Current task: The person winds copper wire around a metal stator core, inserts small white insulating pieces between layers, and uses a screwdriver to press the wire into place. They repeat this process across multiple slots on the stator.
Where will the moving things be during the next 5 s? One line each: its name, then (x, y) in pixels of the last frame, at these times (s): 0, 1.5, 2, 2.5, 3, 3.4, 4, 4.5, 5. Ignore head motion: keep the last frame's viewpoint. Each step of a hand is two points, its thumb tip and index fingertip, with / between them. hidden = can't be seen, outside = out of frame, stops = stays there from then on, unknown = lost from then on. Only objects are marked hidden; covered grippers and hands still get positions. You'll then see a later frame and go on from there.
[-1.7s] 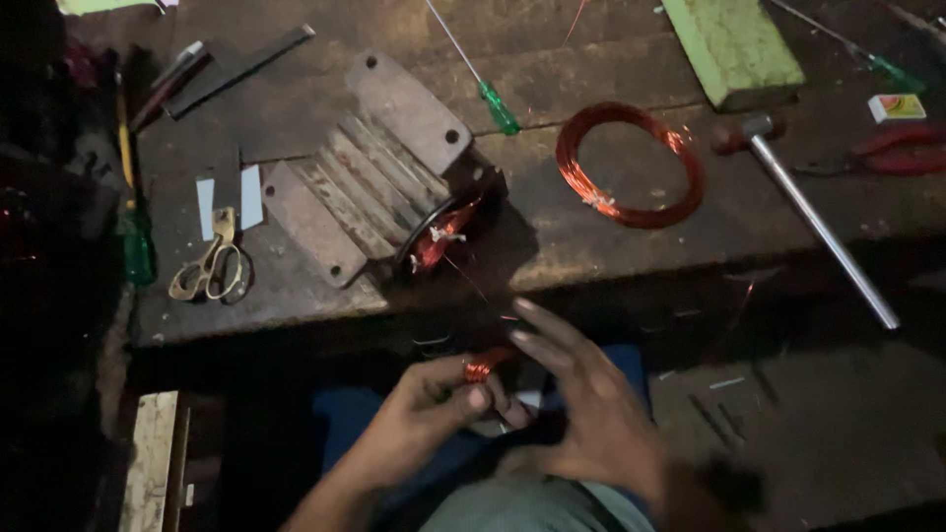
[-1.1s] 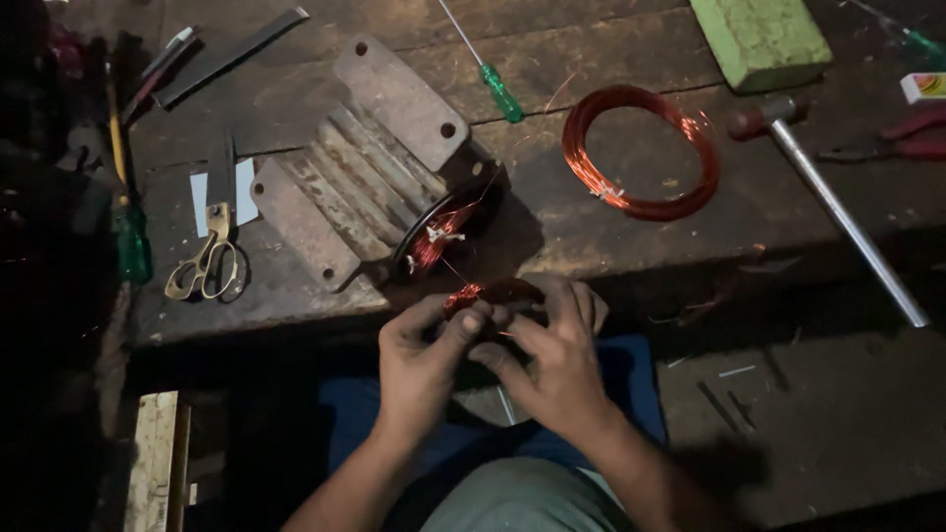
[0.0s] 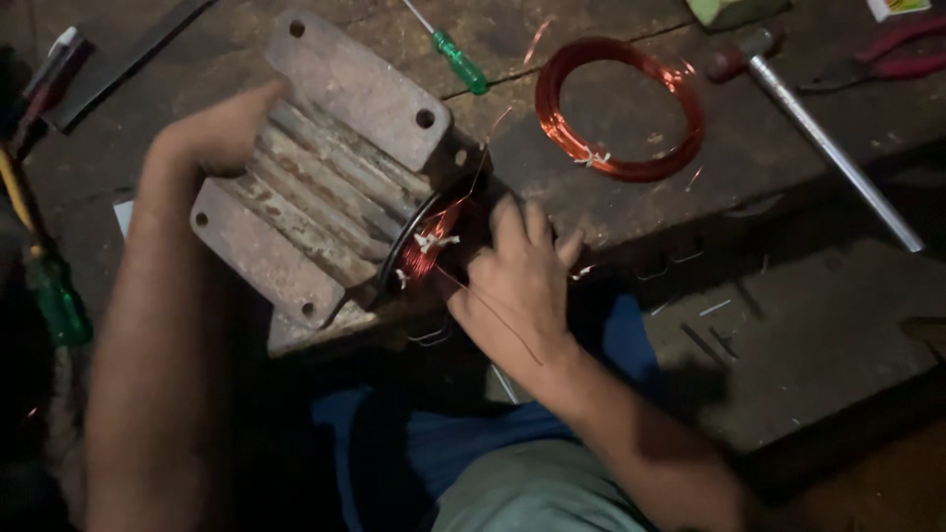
ribbed metal stator housing: (333, 177) (340, 194) (332, 195) (324, 196) (303, 192) (301, 196) (306, 194) (303, 196) (270, 202)
copper winding coil with white tie: (466, 244) (464, 239) (476, 240) (475, 248) (457, 239) (451, 248) (445, 251) (453, 252) (442, 260)
left hand: (304, 153)/(299, 113) (318, 196)/(342, 147) (306, 187)/(313, 114) (295, 183)/(292, 102) (257, 193)/(277, 118) (254, 197)/(272, 133) (268, 195)/(279, 135) (250, 195)/(260, 119) (216, 186)/(217, 153)
right hand: (451, 285)/(476, 268) (452, 283)/(459, 246) (454, 283)/(458, 238) (470, 290)/(476, 261) (448, 298)/(462, 268) (461, 280)/(470, 224) (451, 293)/(472, 224) (476, 295)/(461, 277) (454, 308)/(440, 280)

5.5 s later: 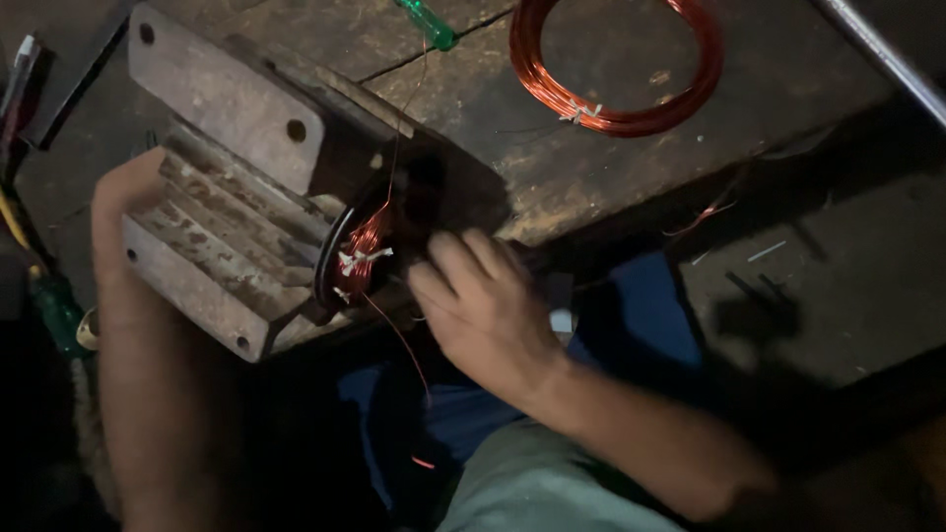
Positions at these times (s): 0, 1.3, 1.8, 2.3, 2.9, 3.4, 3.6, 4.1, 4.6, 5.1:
ribbed metal stator housing: (257, 189) (259, 192) (258, 182) (286, 169) (264, 177) stops
copper winding coil with white tie: (402, 251) (394, 247) (396, 245) (425, 251) (412, 255) (400, 258) stops
brass-handled scissors: (87, 327) (87, 327) (87, 327) (87, 327) (87, 327) (87, 327) (159, 361) (361, 399) (374, 416) (379, 418)
white insulating paper sheet: (110, 236) (110, 236) (110, 236) (110, 236) (110, 236) (110, 236) (167, 276) (241, 334) (228, 358) (290, 336)
left hand: (192, 173)/(209, 137) (206, 173)/(213, 99) (221, 170)/(215, 113) (231, 181)/(239, 120) (119, 227)/(92, 197) (180, 313)/(171, 296) (199, 305)/(157, 276) (223, 374)/(213, 341) (228, 371)/(230, 359) (258, 375)/(262, 359)
right hand: (427, 294)/(422, 275) (414, 289)/(426, 277) (404, 281)/(412, 267) (425, 293)/(431, 281) (450, 305)/(424, 281) (252, 370)/(192, 325) (300, 351)/(248, 335) (419, 421)/(431, 408) (431, 441)/(438, 429) (430, 453)/(426, 432)

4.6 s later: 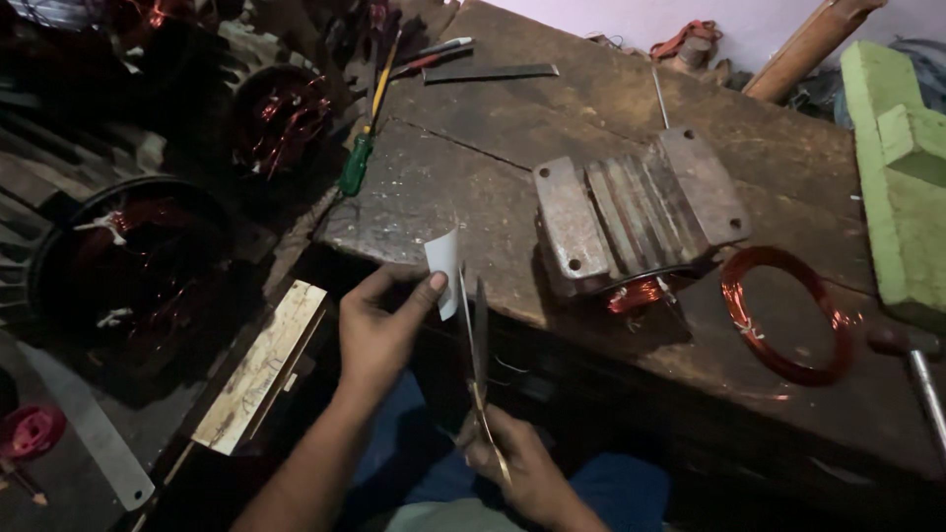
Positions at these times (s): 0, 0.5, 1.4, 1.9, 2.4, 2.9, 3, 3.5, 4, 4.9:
ribbed metal stator housing: (640, 217) (640, 217) (640, 217) (640, 217) (640, 217) (640, 217) (640, 217) (562, 212) (527, 215) (539, 215)
brass-handled scissors: (476, 392) (474, 396) (434, 262) (415, 188) stops
white insulating paper sheet: (443, 272) (483, 294) (462, 190) stops
small white insulating strip: hidden hidden (399, 194) (531, 384) (591, 421) (577, 414) (597, 426) hidden hidden hidden
left hand: (438, 279)/(431, 273) (453, 298)/(448, 291) (405, 194)/(390, 187) (507, 388)/(513, 360) (565, 407)/(585, 392) (545, 392)/(561, 379) (544, 384)/(563, 371) (534, 169)/(543, 150) (507, 185)/(519, 168) (516, 188)/(526, 175)
right hand: (471, 449)/(468, 449) (466, 456)/(467, 441) (427, 312)/(411, 312) (537, 395)/(538, 372) (586, 428)/(596, 414) (595, 442)/(598, 418) (577, 428)/(597, 404) (596, 335)/(617, 329) (594, 344)/(605, 333) (581, 319)/(605, 306)

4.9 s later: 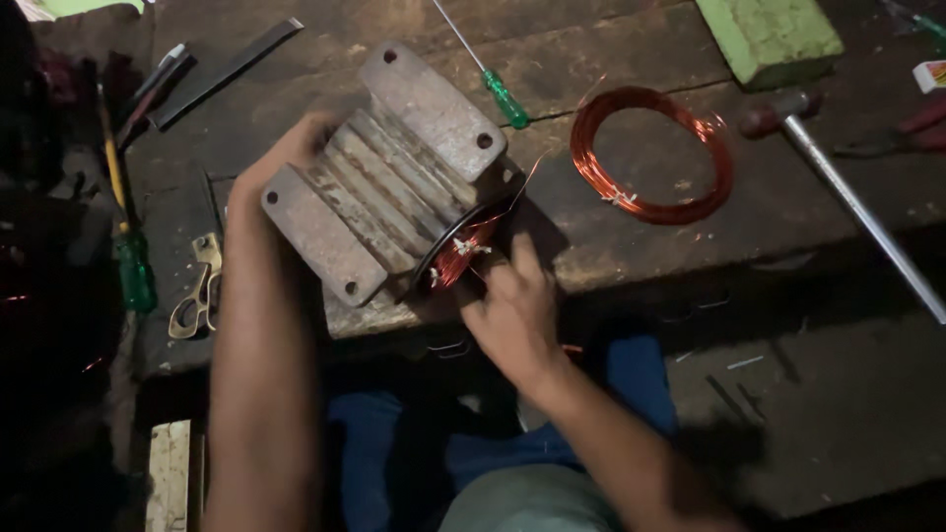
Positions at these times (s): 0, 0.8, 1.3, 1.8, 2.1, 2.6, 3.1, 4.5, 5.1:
ribbed metal stator housing: (393, 180) (395, 162) (484, 120) (438, 175) (436, 174) (420, 169) (417, 173) (414, 174) (403, 173)
copper winding coil with white tie: hidden (479, 252) (510, 220) (468, 282) (467, 279) (478, 278) (475, 275) (476, 282) (446, 271)
left hand: (352, 169)/(356, 148) (307, 133)/(330, 126) (398, 36)/(422, 52) (344, 99)/(378, 115) (324, 103)/(356, 141) (373, 168)/(381, 145) (373, 162)/(387, 151) (373, 185)/(381, 164) (346, 189)/(338, 147)
right hand: (460, 281)/(476, 255) (541, 200)/(563, 154) (597, 127)/(618, 74) (547, 188)/(563, 134) (555, 198)/(583, 150) (517, 259)/(505, 246) (498, 272)/(495, 258) (505, 288)/(517, 276) (522, 276)/(522, 262)

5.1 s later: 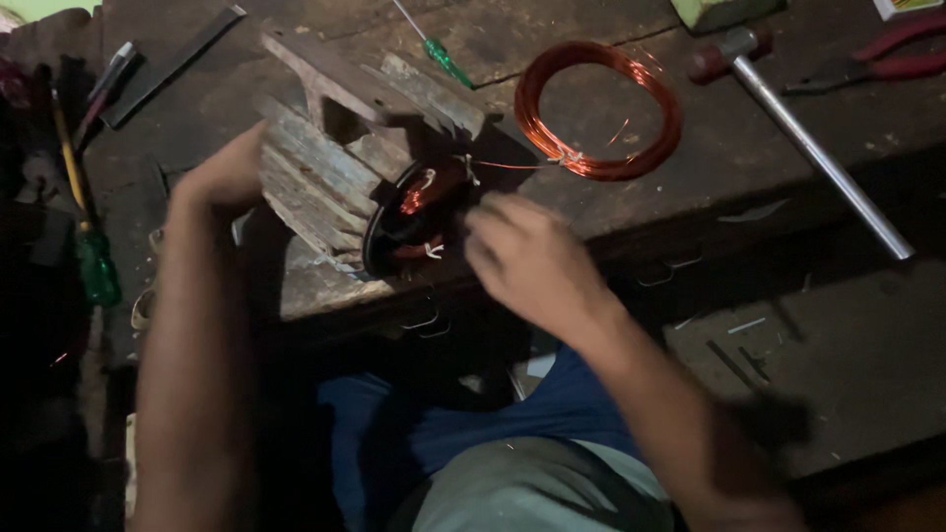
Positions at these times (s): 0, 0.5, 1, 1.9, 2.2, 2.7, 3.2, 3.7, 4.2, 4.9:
ribbed metal stator housing: (367, 155) (375, 159) (388, 149) (371, 153) (355, 164) (363, 153) (354, 165) stops
copper winding coil with white tie: (418, 250) (414, 262) (436, 252) (441, 236) (436, 235) (411, 266) (394, 278) (403, 265) (399, 276) (403, 263)
left hand: (309, 175)/(299, 134) (350, 134)/(355, 109) (342, 135)/(356, 120) (327, 159)/(343, 150) (317, 170)/(333, 164) (322, 169)/(335, 157) (318, 166)/(332, 165) (317, 157)/(334, 160) (323, 166)/(334, 167) (321, 166)/(335, 134)
right hand: (464, 242)/(464, 227) (471, 249)/(427, 247) (478, 226)/(481, 201) (471, 230)/(465, 210) (474, 229)/(474, 185) (465, 212)/(487, 146) (436, 269)/(439, 271) (425, 272)/(437, 266) (424, 300)/(418, 256) (427, 268)/(434, 246)

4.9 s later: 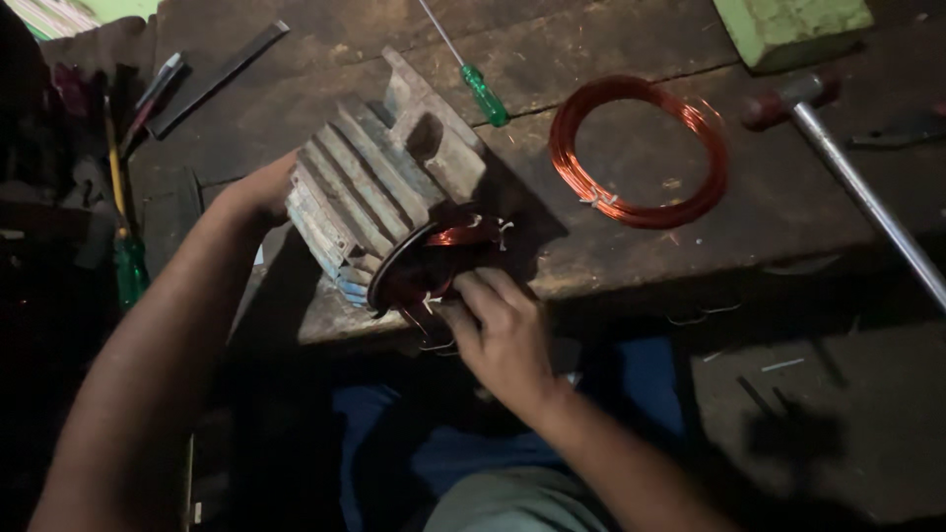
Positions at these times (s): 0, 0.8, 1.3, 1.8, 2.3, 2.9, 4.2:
left hand: (351, 182)/(368, 149) (359, 202)/(378, 156) (360, 205)/(373, 158) (364, 188)/(375, 152) (354, 194)/(364, 174) (356, 190)/(368, 184) (358, 189)/(374, 152)
right hand: (446, 304)/(454, 282) (460, 314)/(460, 295) (451, 315)/(455, 296) (405, 339)/(440, 292) (427, 325)/(443, 289) (445, 323)/(450, 274) (572, 137)/(585, 121)

